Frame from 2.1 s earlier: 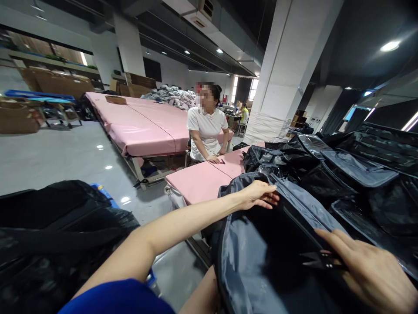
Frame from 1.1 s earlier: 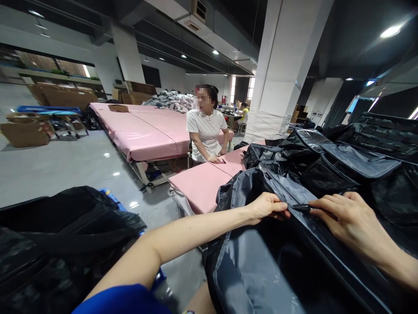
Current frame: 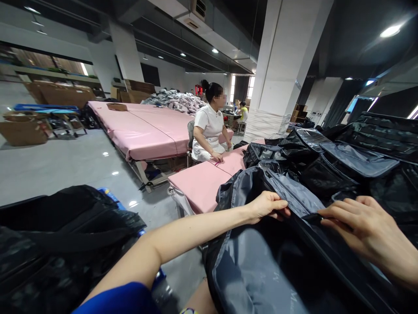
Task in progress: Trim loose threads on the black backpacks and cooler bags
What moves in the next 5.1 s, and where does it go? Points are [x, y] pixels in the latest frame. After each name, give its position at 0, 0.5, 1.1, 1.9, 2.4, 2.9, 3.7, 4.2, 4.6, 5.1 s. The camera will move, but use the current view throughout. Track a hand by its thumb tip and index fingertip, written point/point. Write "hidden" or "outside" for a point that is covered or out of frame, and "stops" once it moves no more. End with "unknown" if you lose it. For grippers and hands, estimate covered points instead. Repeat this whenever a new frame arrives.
black bag with gray lining: [284, 253] [285, 257] [282, 259] [283, 260] [283, 259] [284, 261] [288, 264] [288, 265] [288, 267] [287, 269]
black thread snips: [313, 217] [314, 218] [313, 221] [312, 219] [314, 220] [313, 221] [323, 225] [318, 225] [322, 234] [325, 241]
left hand: [293, 205]/[289, 211] [303, 218]/[297, 225] [303, 221]/[296, 226] [302, 219]/[296, 224] [303, 220]/[296, 224] [300, 220]/[286, 224] [300, 215]/[299, 216] [304, 216]/[302, 215] [309, 219]/[302, 216] [306, 220]/[301, 218]
right hand: [321, 220]/[317, 216] [330, 224]/[324, 217] [333, 227]/[322, 224] [326, 226]/[321, 219] [329, 227]/[323, 219] [328, 227]/[322, 220] [335, 235]/[329, 225] [332, 230]/[326, 223] [333, 240]/[328, 232] [336, 247]/[330, 240]

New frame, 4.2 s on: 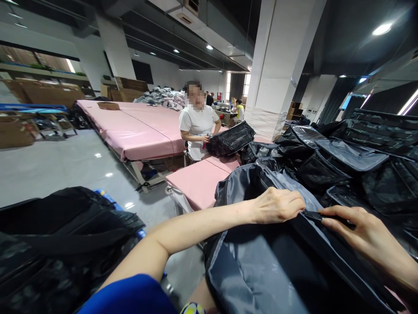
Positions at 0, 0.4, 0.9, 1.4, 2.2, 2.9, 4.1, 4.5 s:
black bag with gray lining: [286, 253] [286, 255] [285, 257] [282, 252] [283, 254] [286, 252] [277, 242] [280, 245]
black thread snips: [313, 215] [318, 224] [320, 230] [307, 213] [319, 224] [321, 220] [324, 210] [336, 218]
left hand: [300, 208]/[298, 207] [305, 210]/[299, 208] [303, 211]/[298, 210] [295, 207]/[294, 210] [305, 217]/[300, 217] [307, 215]/[303, 216] [295, 194]/[289, 196] [295, 192]/[288, 194]
right hand: [326, 220]/[321, 214] [328, 229]/[323, 222] [330, 235]/[325, 230] [313, 216]/[308, 211] [332, 233]/[326, 223] [326, 224]/[321, 219] [334, 218]/[329, 211] [346, 227]/[340, 220]

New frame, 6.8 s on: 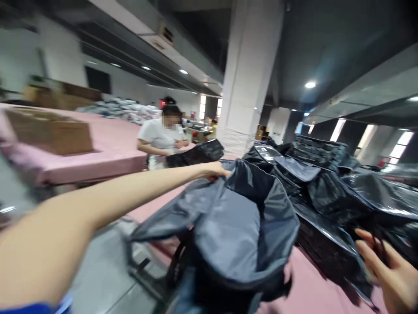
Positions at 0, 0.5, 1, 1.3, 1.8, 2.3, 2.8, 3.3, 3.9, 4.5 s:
black bag with gray lining: [229, 235] [248, 227] [252, 228] [253, 223] [250, 225] [249, 224] [249, 225] [249, 226] [249, 226] [252, 231]
black thread snips: [379, 249] [326, 245] [277, 242] [250, 240] [259, 202] [254, 202] [255, 202] [255, 202] [252, 202] [277, 209]
left hand: [230, 174]/[221, 177] [224, 173]/[221, 170] [229, 193]/[227, 189] [235, 194]/[234, 192] [236, 190]/[238, 193] [236, 190]/[237, 194] [236, 191]/[238, 195] [235, 192]/[237, 196] [236, 192]/[237, 196] [247, 198]/[247, 199]

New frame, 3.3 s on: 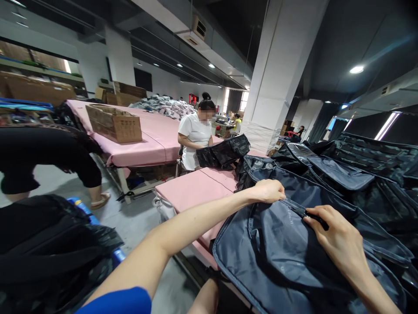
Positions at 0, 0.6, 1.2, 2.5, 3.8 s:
black bag with gray lining: [302, 240] [302, 240] [305, 247] stops
black thread snips: [310, 215] [308, 215] [343, 229] [334, 230] [327, 228]
left hand: [283, 198]/[283, 202] [284, 198]/[283, 202] [298, 207]/[295, 207] [296, 208]/[292, 211] [296, 208]/[292, 211]
right hand: [310, 216]/[309, 213] [305, 214]/[305, 212] [342, 231]/[341, 225] [329, 228]/[328, 226] [329, 229]/[326, 224]

